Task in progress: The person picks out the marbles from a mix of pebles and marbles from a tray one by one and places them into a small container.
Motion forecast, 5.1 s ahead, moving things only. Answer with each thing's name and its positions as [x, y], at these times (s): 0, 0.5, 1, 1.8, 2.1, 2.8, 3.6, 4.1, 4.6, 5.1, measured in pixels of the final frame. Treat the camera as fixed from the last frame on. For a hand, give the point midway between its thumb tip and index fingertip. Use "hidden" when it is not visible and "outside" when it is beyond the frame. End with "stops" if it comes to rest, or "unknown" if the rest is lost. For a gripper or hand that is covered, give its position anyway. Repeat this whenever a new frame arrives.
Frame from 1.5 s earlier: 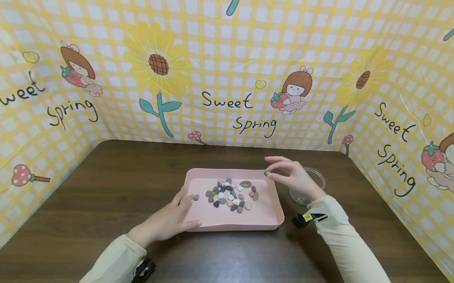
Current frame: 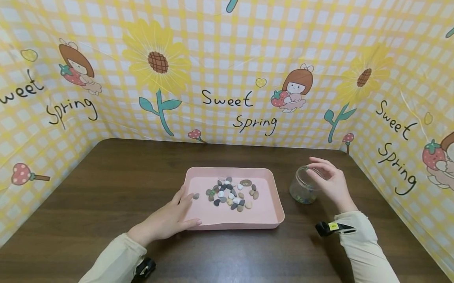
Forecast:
right hand: [299, 168] [305, 169] [306, 171] [305, 164] [292, 159] [246, 164] [218, 173] [214, 184] [214, 189] [215, 189]

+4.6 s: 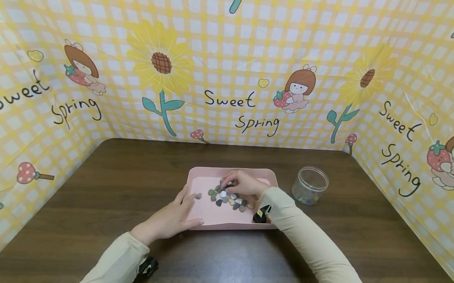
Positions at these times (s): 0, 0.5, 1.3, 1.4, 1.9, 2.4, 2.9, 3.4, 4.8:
blue glass marble: [224, 189] [224, 188] [227, 180] [228, 180] [232, 176] [238, 174] [247, 173] [252, 173] [283, 170]
right hand: [216, 189] [217, 189] [221, 179] [221, 178] [226, 174] [231, 173] [240, 172] [246, 172] [276, 169]

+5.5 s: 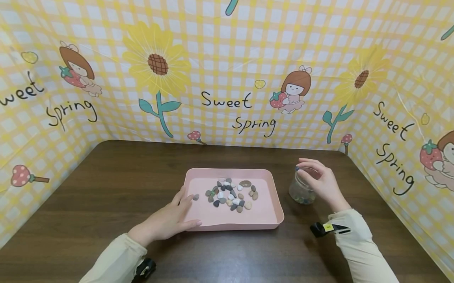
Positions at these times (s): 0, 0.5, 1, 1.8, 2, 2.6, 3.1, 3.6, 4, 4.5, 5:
blue glass marble: [297, 168] [304, 168] [311, 169] [315, 171] hidden hidden hidden hidden hidden hidden hidden
right hand: [289, 169] [297, 169] [304, 169] [306, 171] [307, 171] [300, 161] [269, 160] [241, 167] [225, 172] [212, 176] [206, 188]

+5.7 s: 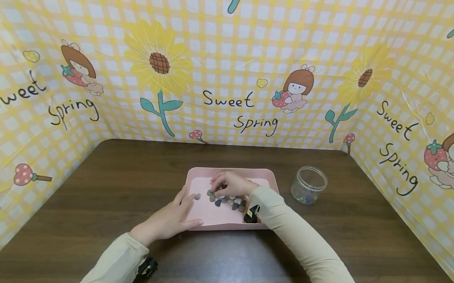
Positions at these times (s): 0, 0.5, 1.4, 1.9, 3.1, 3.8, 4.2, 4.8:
light green glass marble: [214, 193] [213, 192] [217, 184] [223, 178] [242, 174] [253, 173] [263, 170] [273, 168]
right hand: [206, 193] [206, 192] [211, 183] [217, 178] [236, 172] [246, 172] [255, 170] [266, 169]

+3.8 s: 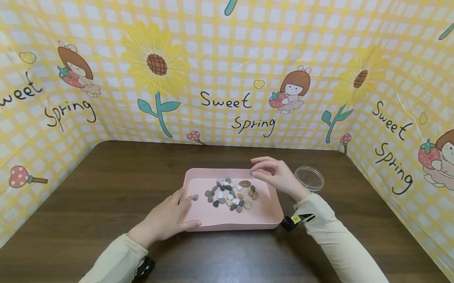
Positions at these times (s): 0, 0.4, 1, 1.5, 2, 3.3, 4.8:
light green glass marble: [251, 173] [260, 170] [270, 168] [280, 167] [297, 167] [315, 170] hidden
right hand: [244, 172] [253, 170] [263, 169] [274, 166] [290, 166] [307, 169] [258, 160]

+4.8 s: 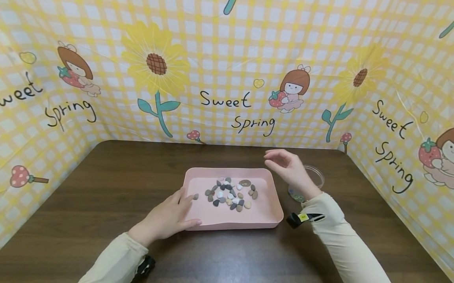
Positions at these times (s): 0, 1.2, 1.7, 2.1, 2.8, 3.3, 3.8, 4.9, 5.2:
clear glass marble: hidden hidden hidden hidden [211, 193] [211, 192] [213, 188] [224, 179] [228, 178]
right hand: [258, 160] [210, 175] [207, 182] [205, 190] [205, 192] [204, 193] [206, 187] [216, 177] [222, 176]

